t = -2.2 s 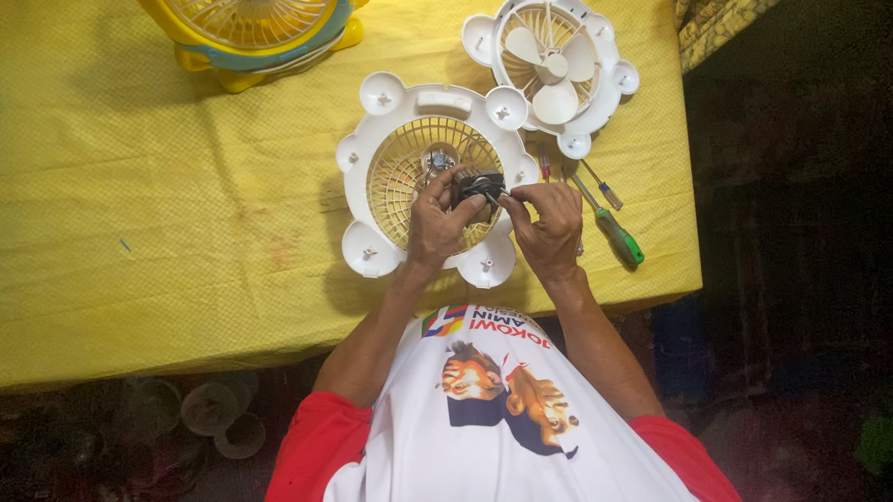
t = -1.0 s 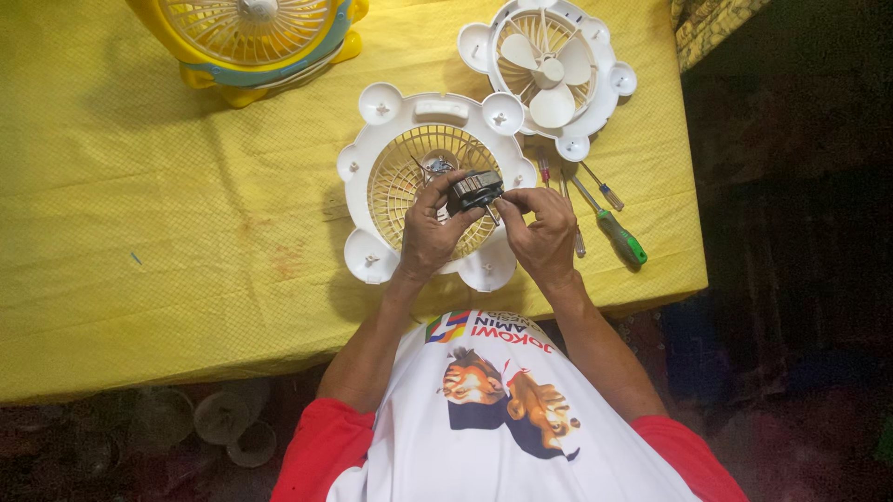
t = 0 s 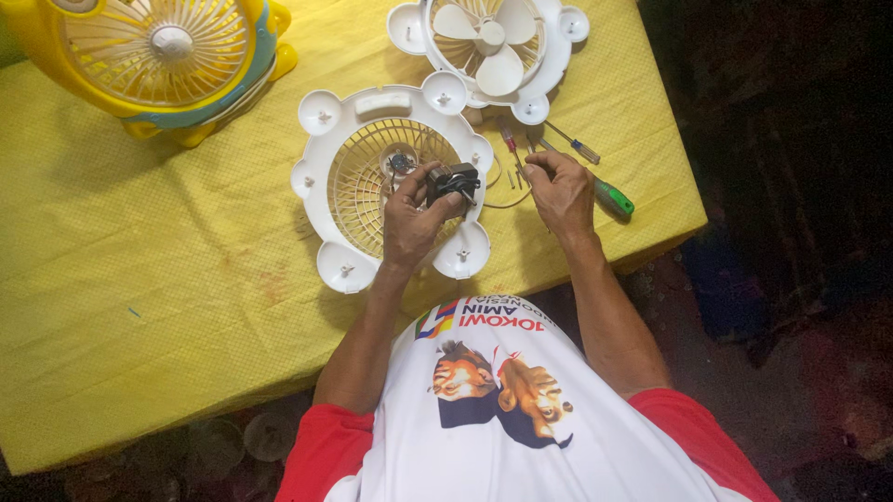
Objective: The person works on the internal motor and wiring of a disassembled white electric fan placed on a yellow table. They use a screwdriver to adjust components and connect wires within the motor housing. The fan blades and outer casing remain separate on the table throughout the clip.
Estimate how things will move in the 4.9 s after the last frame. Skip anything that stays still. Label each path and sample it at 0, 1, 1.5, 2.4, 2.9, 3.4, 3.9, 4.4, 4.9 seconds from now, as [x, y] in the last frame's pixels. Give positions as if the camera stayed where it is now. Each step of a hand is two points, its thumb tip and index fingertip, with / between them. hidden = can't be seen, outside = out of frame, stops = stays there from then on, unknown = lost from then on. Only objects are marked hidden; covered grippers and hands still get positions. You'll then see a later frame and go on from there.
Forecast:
small metal screw: [519, 179] [513, 180] [502, 162] [446, 198] [438, 201] stops
left hand: [455, 197]/[439, 164] [439, 185]/[426, 160] [451, 188]/[436, 157] [446, 199]/[433, 171] [442, 197]/[426, 168] stops
right hand: [530, 166]/[530, 159] [512, 191]/[517, 187] [515, 168]/[520, 168] [450, 199]/[454, 196] [442, 206]/[449, 204] stops

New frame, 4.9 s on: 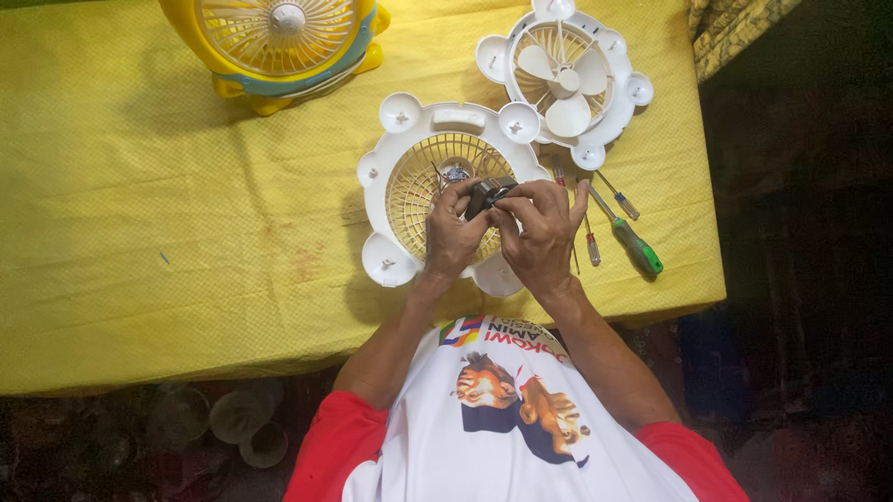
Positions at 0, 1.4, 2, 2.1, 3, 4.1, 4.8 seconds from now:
black fan motor: [490, 197] [508, 202] [504, 200] [505, 199] [505, 197] [488, 178] [461, 165]
thin red-handled screwdriver: [589, 230] [589, 230] [598, 221] [597, 219] [595, 221] [573, 225] [547, 211]
left hand: [494, 209]/[478, 180] [505, 209]/[490, 186] [504, 206]/[484, 181] [503, 205]/[483, 180] [504, 203]/[486, 178] [484, 185]/[472, 163] [464, 180]/[441, 154]
right hand: [491, 213]/[500, 211] [595, 239]/[594, 235] [589, 240]/[592, 234] [588, 239]/[592, 233] [591, 242]/[594, 231] [578, 257]/[576, 245] [572, 236]/[567, 217]

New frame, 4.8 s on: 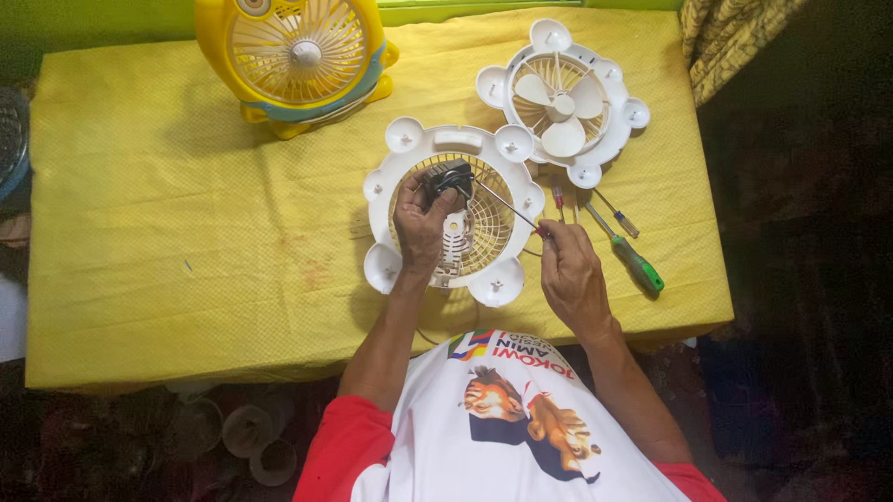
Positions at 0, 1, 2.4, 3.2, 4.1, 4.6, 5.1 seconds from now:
thin red-handled screwdriver: [519, 215] [518, 218] [516, 227] [519, 227] [518, 228] [509, 234] [508, 233]
right hand: [547, 241]/[543, 224] [536, 242]/[545, 231] [532, 242]/[527, 245] [524, 247]/[534, 237] [533, 243]/[527, 244] [524, 251]/[529, 238] [522, 249]/[527, 238]

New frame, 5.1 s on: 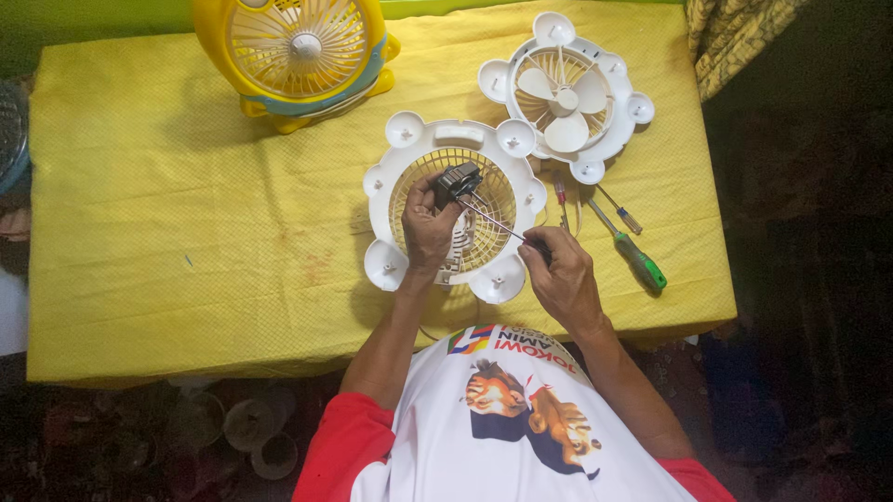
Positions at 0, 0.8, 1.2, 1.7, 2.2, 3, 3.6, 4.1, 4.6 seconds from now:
right hand: [523, 248]/[528, 237] [522, 247]/[520, 253] [518, 251]/[527, 247] [513, 254]/[524, 243] [510, 258]/[523, 244] [511, 253]/[519, 244] [514, 253]/[516, 252] [512, 254]/[515, 252] [505, 256]/[514, 247]

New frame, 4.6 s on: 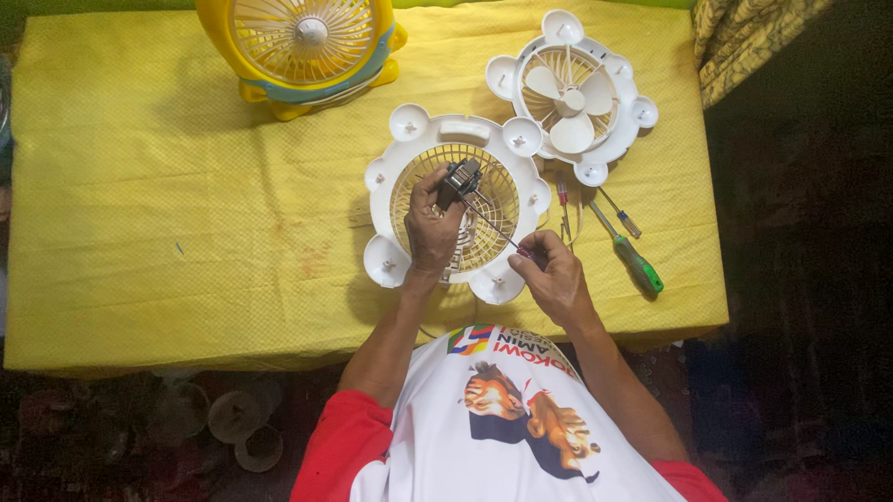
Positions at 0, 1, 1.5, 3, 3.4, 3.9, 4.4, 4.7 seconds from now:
thin red-handled screwdriver: [508, 237] [526, 223] stops
right hand: [511, 255]/[520, 245] [540, 244]/[543, 236] [541, 243]/[542, 235] [539, 245]/[540, 247] [531, 250]/[543, 239] [541, 241]/[529, 251] [539, 244]/[539, 242] [540, 240]/[528, 246]

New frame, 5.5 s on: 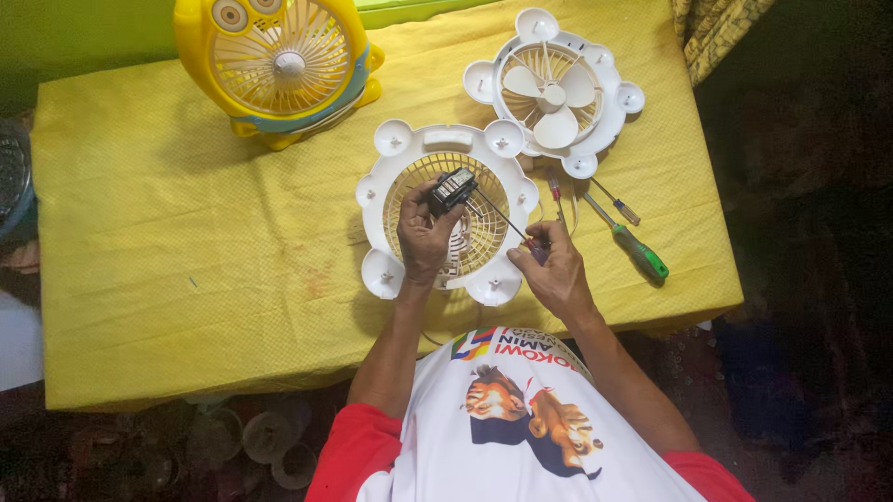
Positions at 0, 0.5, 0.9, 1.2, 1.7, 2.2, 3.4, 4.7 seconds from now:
thin red-handled screwdriver: [513, 227] [516, 228] [520, 224] [506, 234] [501, 234] [501, 233] [499, 238] [498, 246]
right hand: [513, 250]/[530, 234] [526, 243]/[532, 241] [531, 242]/[540, 234] [517, 249]/[525, 239] [516, 250]/[523, 239] [516, 248]/[523, 242] [510, 253]/[520, 245] [509, 257]/[513, 255]

